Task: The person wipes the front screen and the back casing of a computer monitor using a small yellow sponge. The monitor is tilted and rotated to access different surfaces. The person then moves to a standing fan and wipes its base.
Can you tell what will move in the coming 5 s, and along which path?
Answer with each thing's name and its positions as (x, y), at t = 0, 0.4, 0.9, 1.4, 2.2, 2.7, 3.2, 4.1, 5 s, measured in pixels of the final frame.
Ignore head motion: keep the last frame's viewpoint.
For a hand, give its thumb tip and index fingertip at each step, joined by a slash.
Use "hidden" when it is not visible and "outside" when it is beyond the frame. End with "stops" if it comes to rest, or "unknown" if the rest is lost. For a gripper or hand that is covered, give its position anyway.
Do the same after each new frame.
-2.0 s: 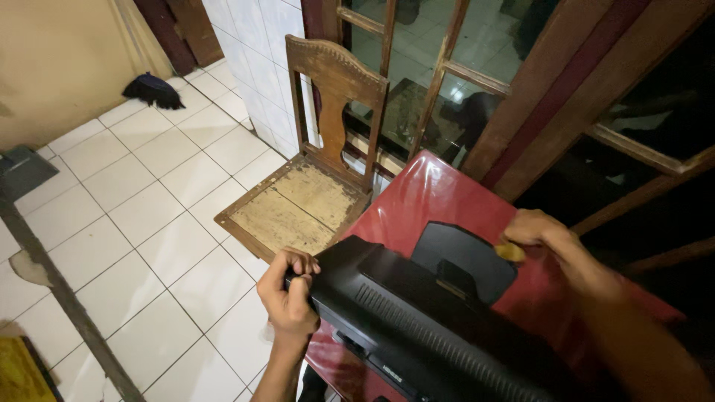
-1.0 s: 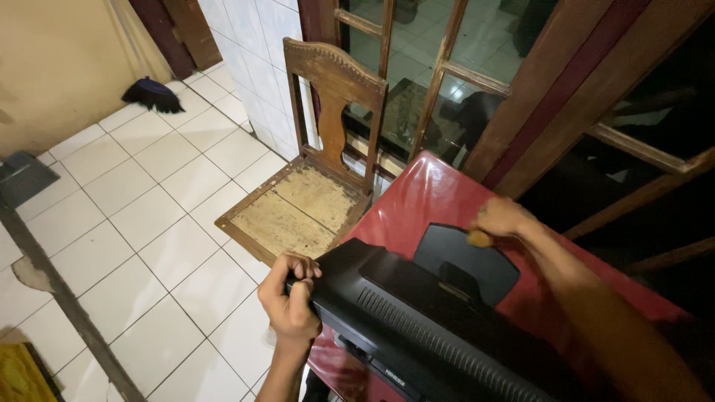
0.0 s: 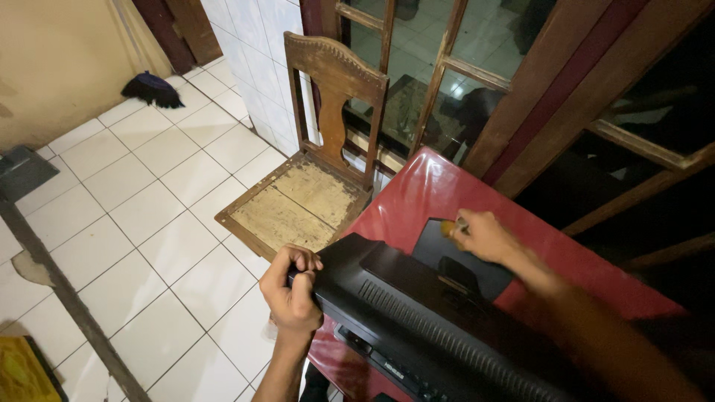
black computer monitor: (452, 333) (453, 333) (453, 334) (458, 331) (495, 279) (492, 244) (490, 242) (480, 230) (480, 230)
small yellow brush with white handle: (454, 228) (449, 246) (453, 226) (451, 237) (587, 147) (617, 232) (483, 305) (422, 274) (435, 272)
left hand: (304, 273)/(304, 272) (304, 274)/(304, 272) (304, 275)/(305, 273) (303, 276)/(305, 274) (353, 192)/(352, 204) (382, 143)/(379, 151) (372, 137)/(374, 141) (379, 275)/(376, 253) (378, 278)/(376, 254)
right hand: (450, 235)/(455, 229) (449, 247)/(453, 242) (449, 232)/(455, 227) (448, 235)/(453, 233) (589, 153)/(589, 144) (621, 245)/(626, 216) (484, 300)/(488, 307) (423, 273)/(428, 274) (435, 268)/(441, 277)

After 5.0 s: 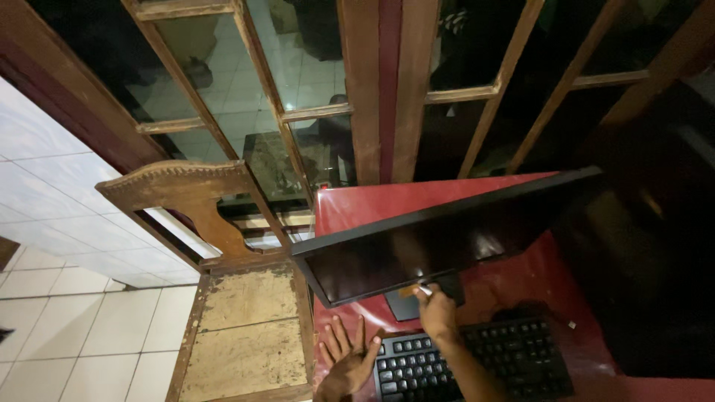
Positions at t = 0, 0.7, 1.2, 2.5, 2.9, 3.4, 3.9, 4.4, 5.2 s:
small yellow brush with white handle: (416, 289) (459, 279) (427, 288) (451, 298) (441, 298) (450, 282) (403, 296) (395, 294) (410, 320)
right hand: (413, 286)/(422, 288) (455, 285)/(464, 295) (429, 289)/(435, 295) (448, 306)/(457, 304) (448, 301)/(455, 304) (457, 281)/(464, 291) (408, 299)/(406, 301) (390, 294)/(393, 291) (431, 318)/(421, 299)

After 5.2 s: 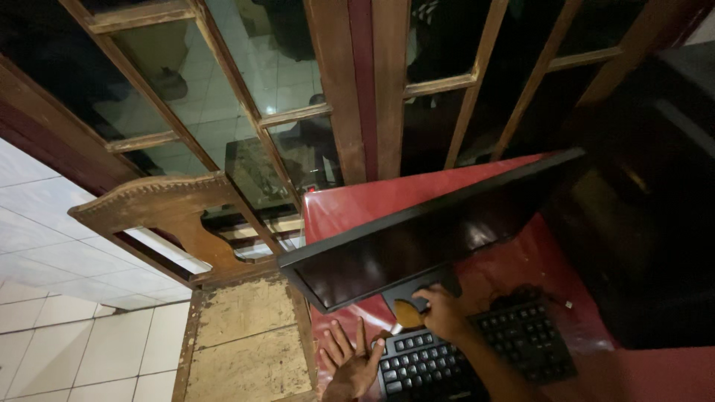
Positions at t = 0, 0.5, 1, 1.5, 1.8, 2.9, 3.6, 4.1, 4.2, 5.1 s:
small yellow brush with white handle: (406, 318) (393, 316) (405, 318) (444, 287) (430, 287) (411, 305) (429, 289) (421, 301) (429, 292) (424, 292)
right hand: (426, 314)/(415, 296) (391, 321)/(394, 299) (408, 321)/(408, 312) (445, 283)/(458, 284) (433, 289)/(445, 286) (418, 314)/(420, 303) (433, 301)/(434, 291) (428, 307)/(431, 301) (433, 299)/(438, 298) (433, 296)/(432, 302)

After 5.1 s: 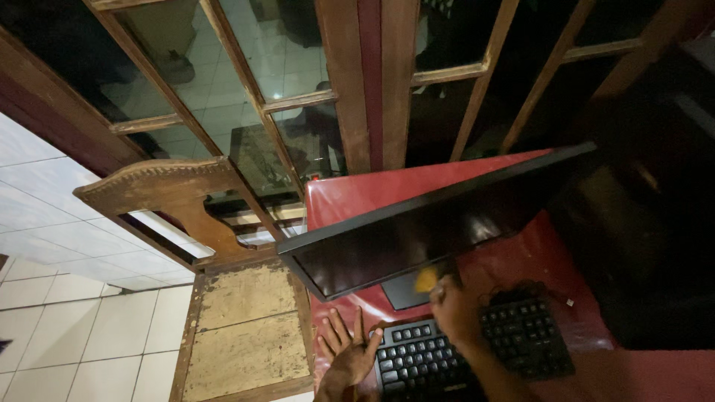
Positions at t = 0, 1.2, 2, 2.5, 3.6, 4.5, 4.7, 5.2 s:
small yellow brush with white handle: (429, 283) (425, 289) (399, 284) (415, 305) (421, 293) (420, 291) (422, 285) (437, 275)
right hand: (437, 287)/(437, 293) (432, 294)/(431, 295) (404, 284)/(407, 285) (422, 309)/(423, 307) (428, 302)/(431, 302) (428, 296)/(432, 293) (428, 296)/(433, 294) (442, 279)/(448, 279)

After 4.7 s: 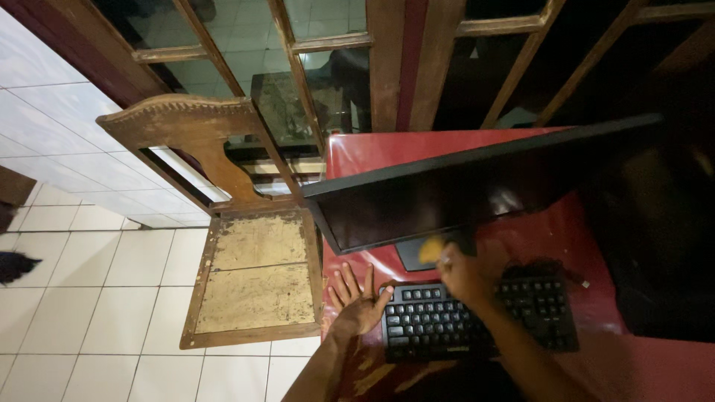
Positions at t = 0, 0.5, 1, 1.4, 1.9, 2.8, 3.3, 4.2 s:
small yellow brush with white handle: (435, 251) (451, 243) (443, 250) (456, 244) (445, 247) (445, 243) (437, 245) (445, 251)
right hand: (440, 262)/(445, 261) (456, 248)/(462, 248) (451, 257)/(458, 250) (459, 248)/(465, 246) (449, 253)/(456, 248) (451, 244)/(454, 242) (429, 249)/(436, 245) (441, 246)/(447, 245)

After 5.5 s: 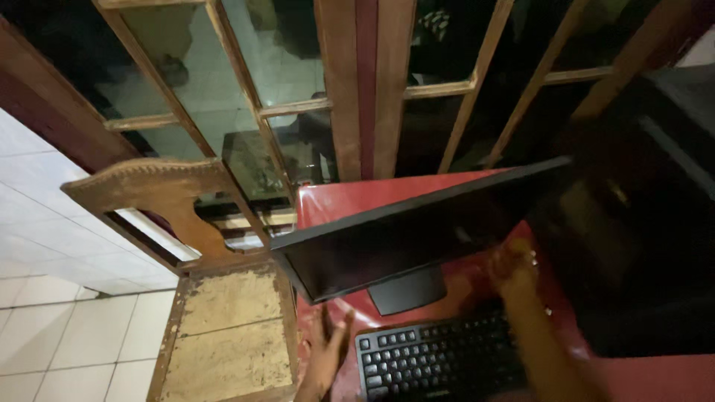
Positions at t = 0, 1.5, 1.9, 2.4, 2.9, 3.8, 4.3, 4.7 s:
small yellow brush with white handle: (516, 257) (529, 260) (516, 260) (463, 264) (459, 266) (516, 246) (636, 177) (620, 167)
left hand: (341, 321)/(322, 305) (282, 270)/(311, 266) (316, 291)/(309, 279) (318, 286)/(301, 263) (326, 293)/(302, 266) (327, 293)/(299, 265) (326, 290)/(297, 258) (305, 279)/(278, 257)
right hand: (534, 250)/(512, 243) (542, 264)/(522, 253) (533, 270)/(520, 266) (472, 261)/(476, 261) (453, 269)/(461, 268) (518, 248)/(533, 245) (637, 177)/(640, 180) (625, 164)/(634, 165)

